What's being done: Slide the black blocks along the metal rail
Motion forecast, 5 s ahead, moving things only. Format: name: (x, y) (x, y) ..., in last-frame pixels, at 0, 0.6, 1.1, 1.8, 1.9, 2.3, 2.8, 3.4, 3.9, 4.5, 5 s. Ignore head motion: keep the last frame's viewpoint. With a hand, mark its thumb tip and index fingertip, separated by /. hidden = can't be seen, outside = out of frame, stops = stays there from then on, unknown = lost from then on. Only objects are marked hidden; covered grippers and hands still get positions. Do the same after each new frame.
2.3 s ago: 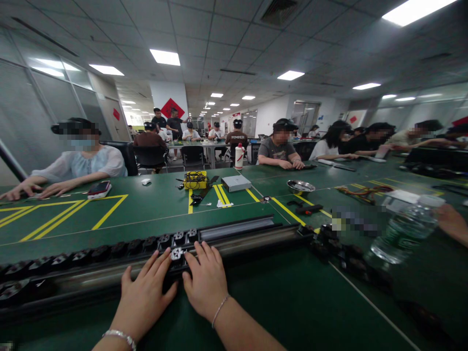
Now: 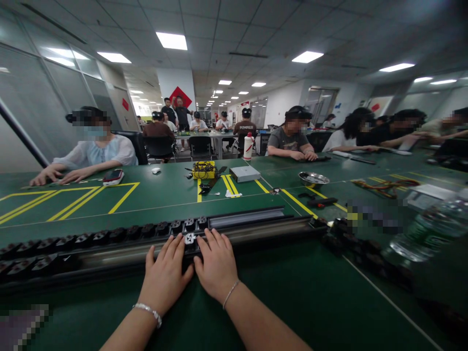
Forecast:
right hand: (194, 257)/(197, 238) (194, 257)/(197, 237) (195, 257)/(199, 236) (195, 257)/(200, 235) (195, 256)/(200, 234) (196, 256)/(200, 234) (209, 259)/(212, 233) (224, 255)/(222, 232) (225, 256)/(221, 234) stops

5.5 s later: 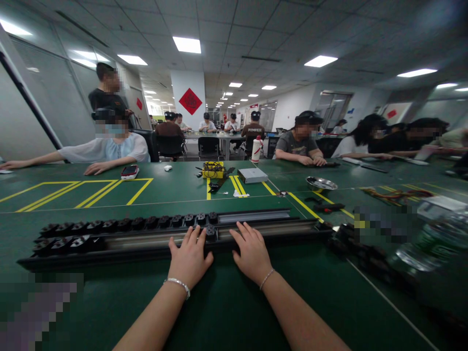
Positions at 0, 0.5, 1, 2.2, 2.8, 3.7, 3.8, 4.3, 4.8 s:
black block with silver top: (211, 233) (211, 233) (212, 233) (213, 233) (214, 233) (216, 233) (217, 233) stops
left hand: (208, 251)/(206, 229) (209, 252)/(207, 229) (209, 252)/(207, 229) (210, 252)/(209, 230) (210, 251)/(209, 230) (213, 252)/(211, 229) (213, 252)/(211, 229) (215, 252)/(214, 229) (217, 252)/(216, 230)

